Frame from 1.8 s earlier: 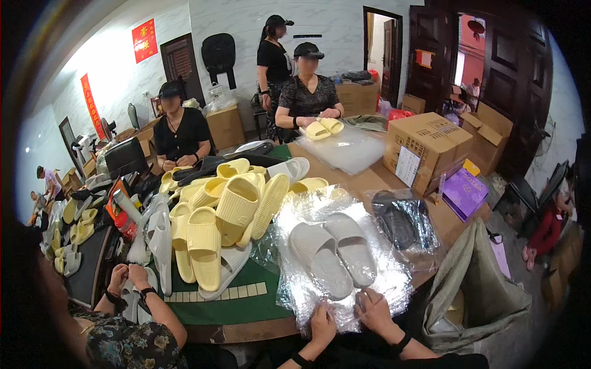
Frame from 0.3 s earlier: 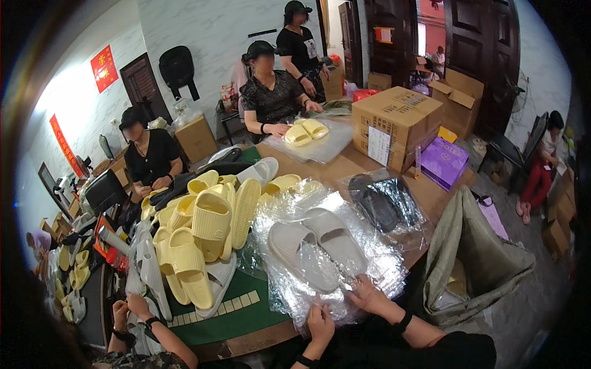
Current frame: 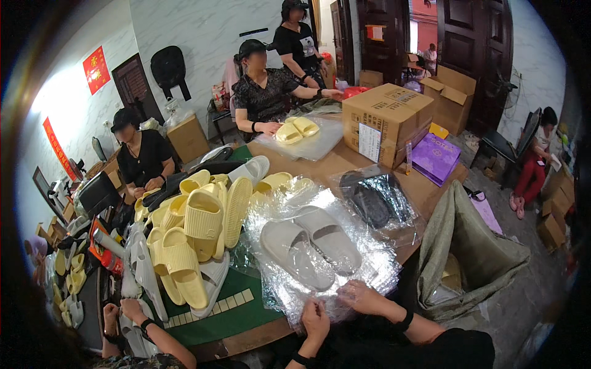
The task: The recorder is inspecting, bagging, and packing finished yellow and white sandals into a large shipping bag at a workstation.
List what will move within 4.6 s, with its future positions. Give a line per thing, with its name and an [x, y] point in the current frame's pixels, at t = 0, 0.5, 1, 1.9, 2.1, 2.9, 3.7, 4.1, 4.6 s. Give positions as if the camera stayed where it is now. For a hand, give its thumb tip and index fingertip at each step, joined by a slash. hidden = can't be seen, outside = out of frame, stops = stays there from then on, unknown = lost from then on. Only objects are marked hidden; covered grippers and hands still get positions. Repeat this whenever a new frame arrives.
white sandal pair in clear bag: [310, 247] [331, 264] [350, 220] [374, 193] stops
yellow sandal pair: [175, 266] [175, 266] [175, 266] [175, 266] [178, 267] [249, 225] [296, 257] [313, 258] [312, 256]
left hand: [320, 304]/[317, 297] [353, 309]/[356, 299] [338, 311]/[330, 290] [242, 275]/[219, 263] [207, 257]/[189, 243] [244, 210]/[237, 202] [296, 242]/[280, 234] [311, 300]/[305, 287] [325, 318]/[323, 307]
right hand: [340, 301]/[337, 293] [377, 267]/[346, 279] [373, 245]/[371, 233] [335, 295]/[331, 281] [339, 294]/[333, 278] [340, 291]/[334, 273] [322, 308]/[323, 288] [315, 277]/[315, 264] [300, 276]/[301, 262]

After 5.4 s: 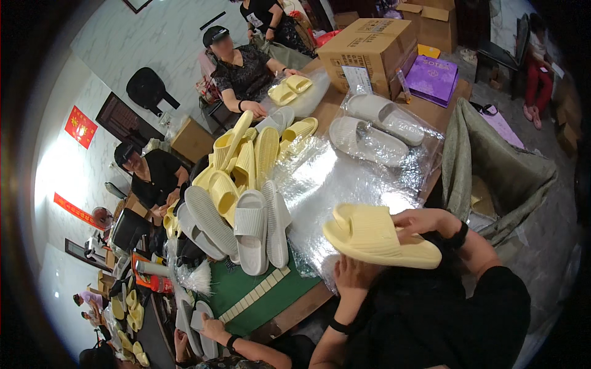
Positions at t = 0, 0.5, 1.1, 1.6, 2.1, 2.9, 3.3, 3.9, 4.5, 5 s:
white sandal pair in clear bag: [377, 131] [377, 131] [377, 131] [377, 131] [377, 131] [377, 131] [377, 131] [377, 131] [381, 134] [350, 156]
yellow sandal pair: [379, 237] [403, 272] [398, 279] [394, 254] [407, 275] [374, 233] [336, 209] [343, 213] [343, 213] [332, 223]
clear plastic bag: [337, 203] [337, 203] [346, 207] [343, 203] [347, 211] [347, 214] [337, 214] [346, 215] [343, 213] [339, 226]
left hand: [373, 266]/[361, 251] [356, 264]/[351, 249] [340, 244]/[337, 241] [327, 243]/[326, 238] [353, 260]/[350, 240] [390, 278]/[390, 244] [388, 273]/[385, 250] [386, 274]/[381, 249] [369, 270]/[365, 257] [369, 253]/[364, 239]
right hand: [393, 237]/[379, 234] [427, 266]/[407, 267] [425, 273]/[401, 274] [405, 261]/[391, 252] [427, 273]/[408, 273] [381, 252]/[377, 237] [335, 228]/[332, 214] [414, 126]/[430, 111] [417, 135]/[418, 133] [376, 208]/[367, 197]

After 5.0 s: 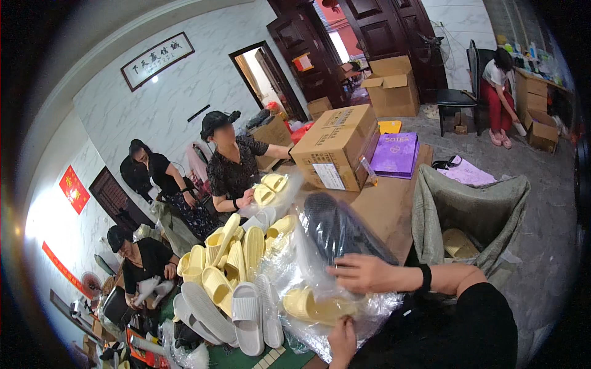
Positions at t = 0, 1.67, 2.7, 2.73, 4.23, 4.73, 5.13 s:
white sandal pair in clear bag: [319, 249] [494, 200] [451, 209] [452, 209] [467, 235] [465, 234] [462, 239]
black sandal pair in clear bag: [344, 231] hidden hidden hidden [487, 216] [490, 216] [501, 227]
yellow sandal pair: [319, 304] [469, 256] [446, 248] [448, 247] [443, 251] [458, 261] [458, 261]
clear plastic bag: [323, 306] [469, 255] [447, 249] [449, 248] [445, 252] [460, 259] [460, 259]
left hand: [357, 324]/[350, 313] [443, 277]/[447, 267] [433, 287]/[433, 287] [432, 287]/[432, 287] [432, 295]/[433, 295] [443, 301]/[449, 297] [441, 305]/[450, 301]
right hand: [351, 286]/[341, 279] [518, 203]/[517, 193] [477, 215]/[482, 189] [469, 227]/[472, 201] [430, 281]/[428, 276] [468, 253]/[476, 218] [459, 275]/[464, 255]

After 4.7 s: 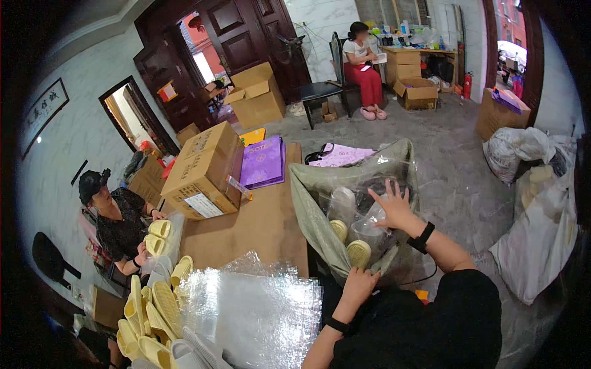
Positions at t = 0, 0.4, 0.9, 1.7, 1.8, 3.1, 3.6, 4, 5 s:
white sandal pair in clear bag: [360, 214] [362, 218] [392, 225] [386, 232] stops
black sandal pair in clear bag: [380, 189] [395, 196] stops
large green woven sack: [356, 212] [358, 213] [365, 212] [357, 220] [373, 212] [348, 199] [344, 197] [344, 198] [361, 217]
left hand: [371, 279]/[375, 273] [370, 284]/[378, 277] [373, 281]/[385, 270] [360, 289]/[363, 282] [363, 288]/[366, 282] [300, 312]/[289, 310] [301, 318]/[286, 314] [302, 319]/[287, 315] [300, 320]/[287, 318]
right hand: [373, 228]/[367, 194] [376, 248]/[373, 229] [406, 252]/[410, 249] [404, 150]/[408, 139] [411, 151]/[414, 141] [318, 158]/[331, 154] [299, 151]/[298, 156] [302, 152]/[301, 153] [306, 174]/[300, 170]

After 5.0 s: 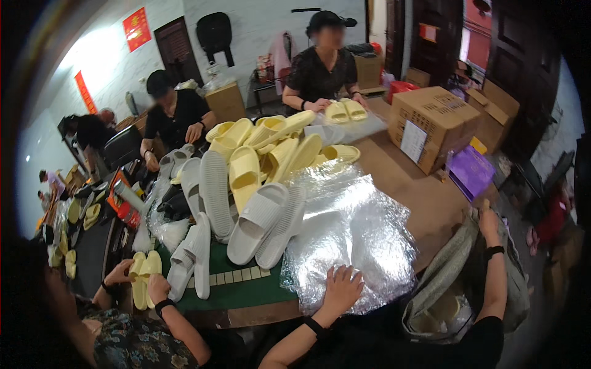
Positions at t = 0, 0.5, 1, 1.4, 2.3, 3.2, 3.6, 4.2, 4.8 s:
large green woven sack: [462, 286] [467, 301] [486, 289] [483, 291] [479, 297] [481, 284] stops
left hand: [364, 285]/[360, 273] [432, 299]/[437, 272] [418, 318]/[419, 301] [425, 316]/[420, 300] [436, 283]/[431, 271] [407, 283]/[412, 267] [364, 295]/[366, 287] [263, 251]/[249, 239] [254, 243]/[249, 245]
right hand: [483, 217]/[484, 209] [491, 264]/[495, 255] [518, 208]/[523, 201] [502, 208]/[513, 190] [425, 340]/[430, 339] [439, 305]/[442, 303] unknown

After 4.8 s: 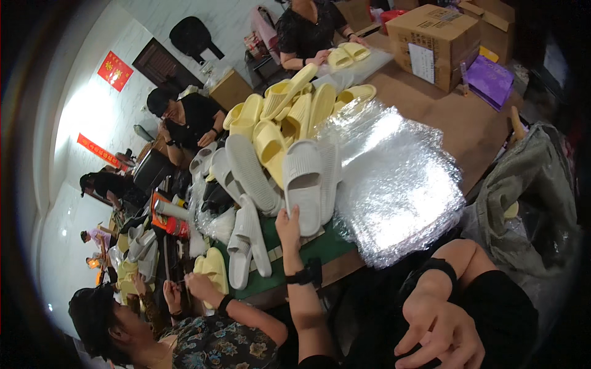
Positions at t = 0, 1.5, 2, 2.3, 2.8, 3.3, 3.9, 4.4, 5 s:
white sandal pair: [312, 183] [385, 179] [398, 177] [425, 212] [423, 256] [426, 228] [407, 198] [392, 184] [382, 181]
clear plastic bag: [395, 186] [395, 186] [395, 186] [386, 170] [388, 169] [389, 165] [399, 179] [391, 181] [386, 180]
left hand: [299, 207]/[295, 210] [375, 207]/[370, 205] [397, 243]/[396, 229] [396, 232]/[394, 215] [378, 210]/[378, 207] [371, 204]/[368, 191] [407, 222]/[416, 209] [383, 228]/[370, 207] [380, 233]/[367, 212]
right hand: outside [383, 184]/[381, 177] [402, 194]/[397, 175] [440, 229]/[428, 213] [439, 264]/[417, 255] [432, 240]/[430, 229] [405, 214]/[410, 203] [386, 193]/[391, 186] [394, 219]/[394, 194]

